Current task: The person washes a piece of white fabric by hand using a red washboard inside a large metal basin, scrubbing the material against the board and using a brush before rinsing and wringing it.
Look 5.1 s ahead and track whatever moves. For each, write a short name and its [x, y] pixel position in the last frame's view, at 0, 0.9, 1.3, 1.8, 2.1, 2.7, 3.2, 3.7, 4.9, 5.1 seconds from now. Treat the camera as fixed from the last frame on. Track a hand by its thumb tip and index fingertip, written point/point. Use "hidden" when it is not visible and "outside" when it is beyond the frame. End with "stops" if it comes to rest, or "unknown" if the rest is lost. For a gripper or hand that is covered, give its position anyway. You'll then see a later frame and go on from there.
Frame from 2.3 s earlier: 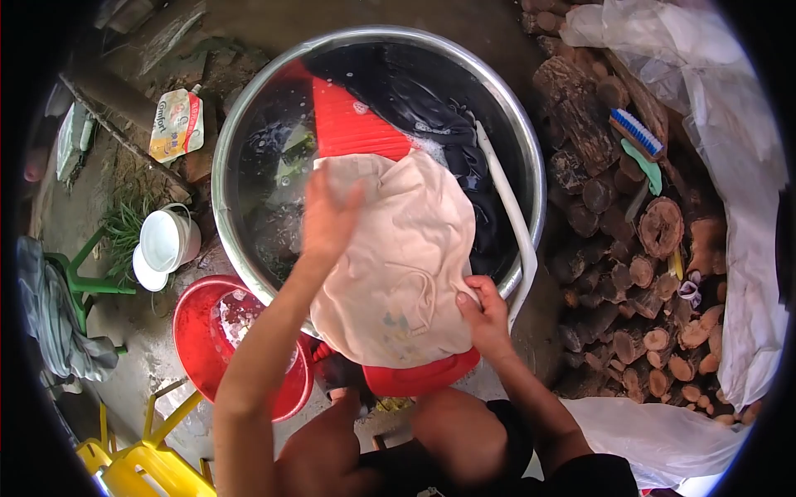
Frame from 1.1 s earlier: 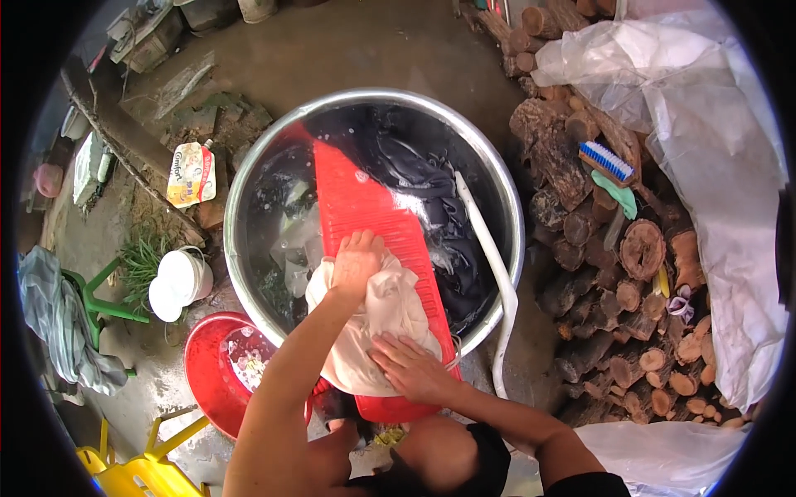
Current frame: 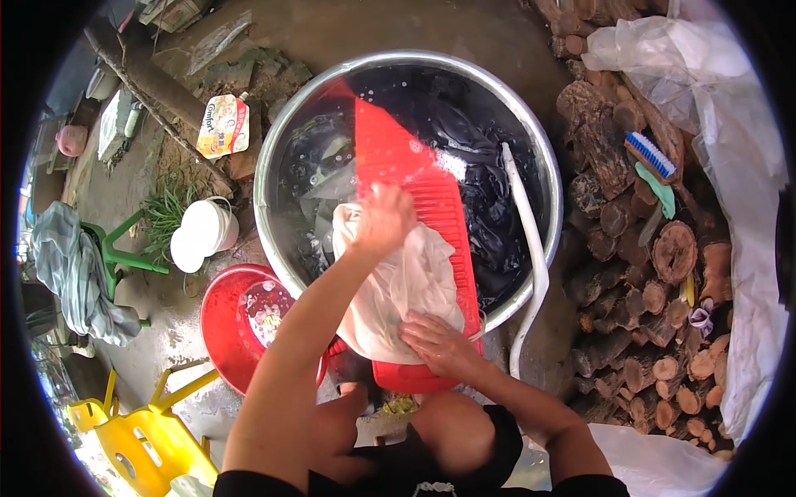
left hand: [412, 212]/[405, 210] [420, 253]/[417, 249] [418, 271]/[422, 259] [429, 294]/[426, 280] [437, 282]/[441, 266] [435, 341]/[439, 330] [436, 294]/[439, 281] [428, 349]/[434, 331] [413, 350]/[424, 336] [415, 351]/[429, 338]
right hand: [412, 351]/[407, 332] [410, 341]/[397, 329] [426, 356]/[416, 346] [415, 349]/[406, 340] [409, 336]/[399, 321] [423, 350]/[413, 337] [421, 350]/[413, 340] [407, 221]/[412, 200] [397, 257]/[405, 257] [404, 263]/[412, 260]

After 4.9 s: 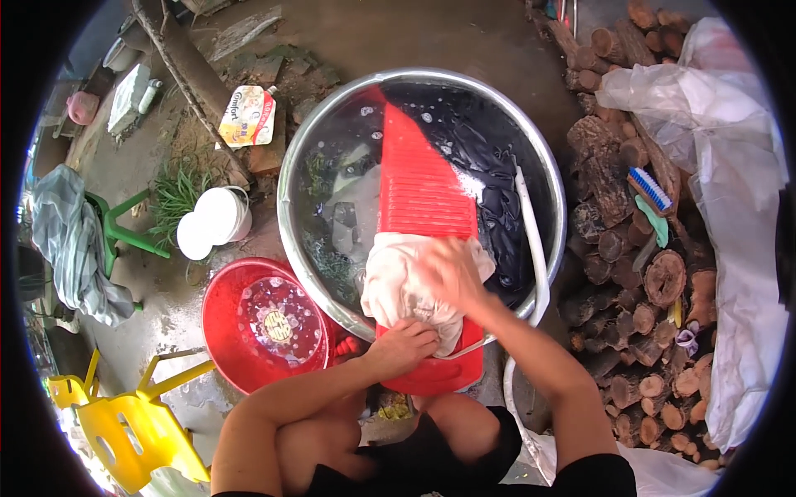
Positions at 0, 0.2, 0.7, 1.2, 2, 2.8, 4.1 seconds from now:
white fabric garment: [417, 286] [424, 287] [429, 291] [428, 293] [424, 284] [433, 278] [431, 286]
left hand: [423, 356]/[435, 343] [424, 357]/[439, 346] [426, 358]/[438, 346] [423, 360]/[438, 349] [419, 354]/[435, 342] [427, 357]/[438, 345] [220, 382]/[219, 372]
right hand: [420, 265]/[427, 265] [424, 271]/[431, 270] [437, 271]/[442, 268] [431, 271]/[442, 271] [432, 248]/[439, 246] [439, 219]/[441, 215] [430, 268]/[417, 252]

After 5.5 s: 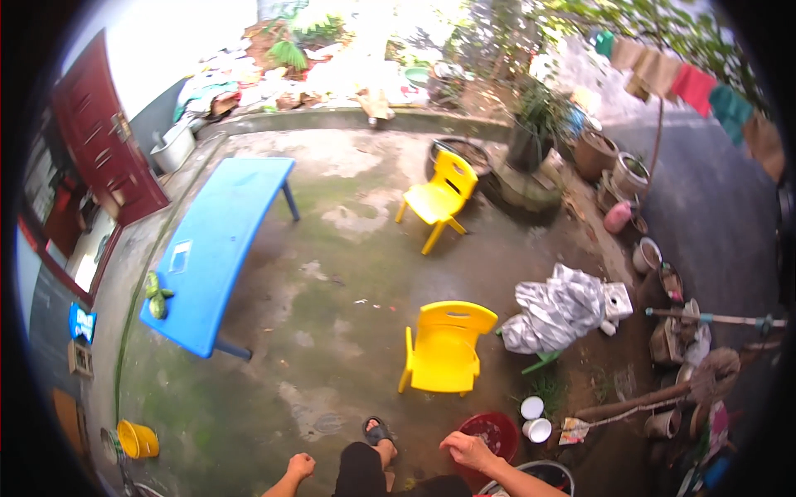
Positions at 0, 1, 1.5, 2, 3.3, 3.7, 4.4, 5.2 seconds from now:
left hand: [312, 459]/[312, 463] [148, 390]/[154, 389] [92, 401]/[94, 404] [56, 353]/[56, 351] unknown
right hand: [449, 445]/[443, 444] [157, 409]/[158, 411] [92, 400]/[96, 407] [53, 358]/[53, 360] unknown

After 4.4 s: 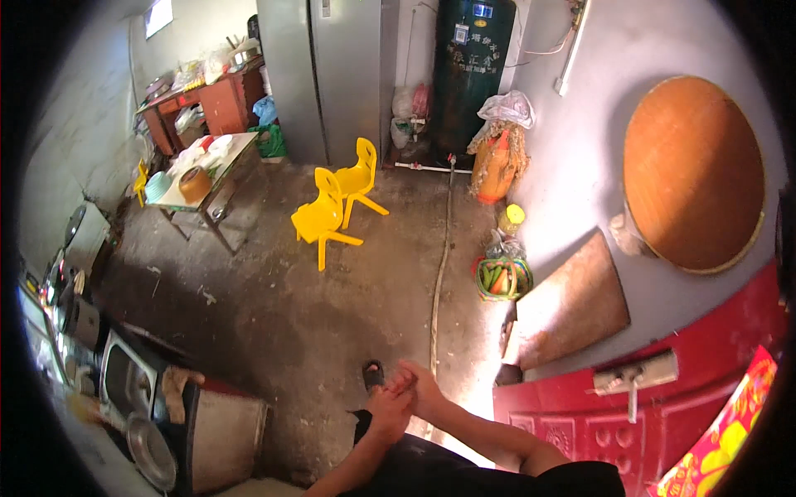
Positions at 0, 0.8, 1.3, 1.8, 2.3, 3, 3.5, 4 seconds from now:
left hand: [408, 390]/[409, 373] [424, 205]/[431, 196] [435, 158]/[438, 154] [432, 172]/[433, 174] [441, 175]/[442, 174] [430, 159]/[429, 160] [397, 164]/[398, 171] [356, 181]/[355, 185]
right hand: [401, 360]/[409, 378] [426, 191]/[423, 194] [434, 155]/[434, 158] [435, 182]/[436, 183] [451, 180]/[451, 179] [432, 181]/[432, 182] [410, 152]/[407, 155] [361, 173]/[357, 178]

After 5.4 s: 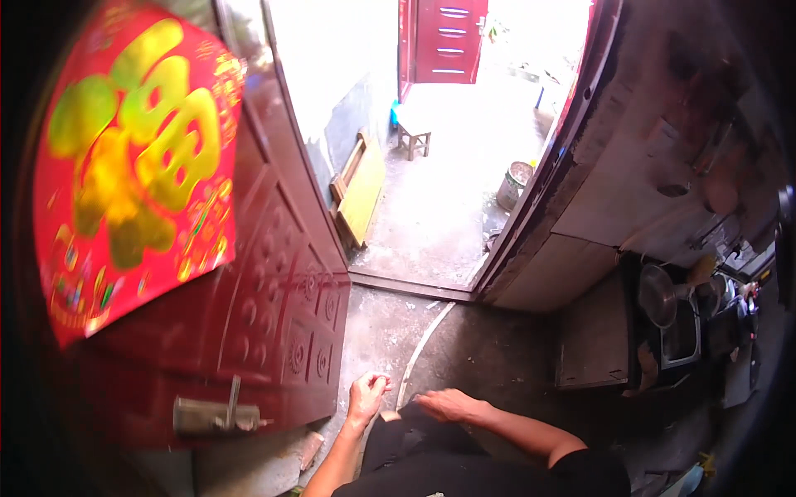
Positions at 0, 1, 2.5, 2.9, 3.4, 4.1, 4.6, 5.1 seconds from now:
left hand: [383, 378]/[387, 378] [411, 152]/[414, 155] [446, 127]/[442, 128] [523, 115]/[520, 117] [568, 124]/[568, 124] [588, 145]/[585, 145] [613, 154]/[611, 153] [638, 157]/[637, 158]
right hand: [425, 412]/[421, 404] [424, 188]/[422, 188] [519, 112]/[519, 115] [545, 121]/[545, 124] [581, 129]/[581, 131] [613, 162]/[612, 164] [622, 173]/[621, 176] [634, 174]/[633, 176]

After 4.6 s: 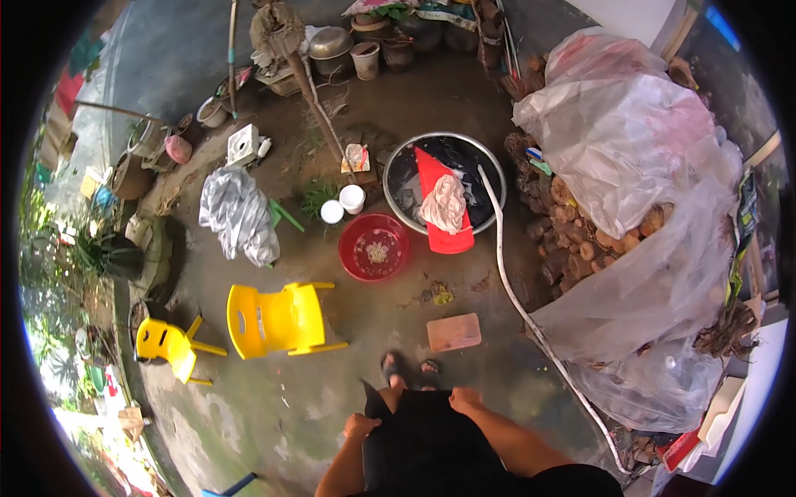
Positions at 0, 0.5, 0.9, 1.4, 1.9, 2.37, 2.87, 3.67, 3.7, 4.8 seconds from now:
white fabric garment: [444, 204] [444, 204] [444, 204] [444, 204] [444, 204] [444, 204] [442, 208] [447, 222] [448, 219] [449, 236]
left hand: [374, 424]/[364, 426] [338, 344]/[341, 345] [387, 337]/[386, 341] [449, 343]/[456, 346] [417, 233]/[422, 234] [418, 258]/[417, 257] [416, 263]/[417, 262] [441, 217]/[436, 214] [441, 216]/[436, 212] [450, 224]/[449, 219]
right hand: [449, 398]/[452, 397] [430, 360]/[432, 359] [406, 321]/[403, 319] [461, 334]/[463, 340] [444, 240]/[442, 237] [429, 243]/[429, 241] [463, 230]/[463, 226] [449, 232]/[451, 221] [448, 231]/[451, 220] [454, 223]/[453, 216]

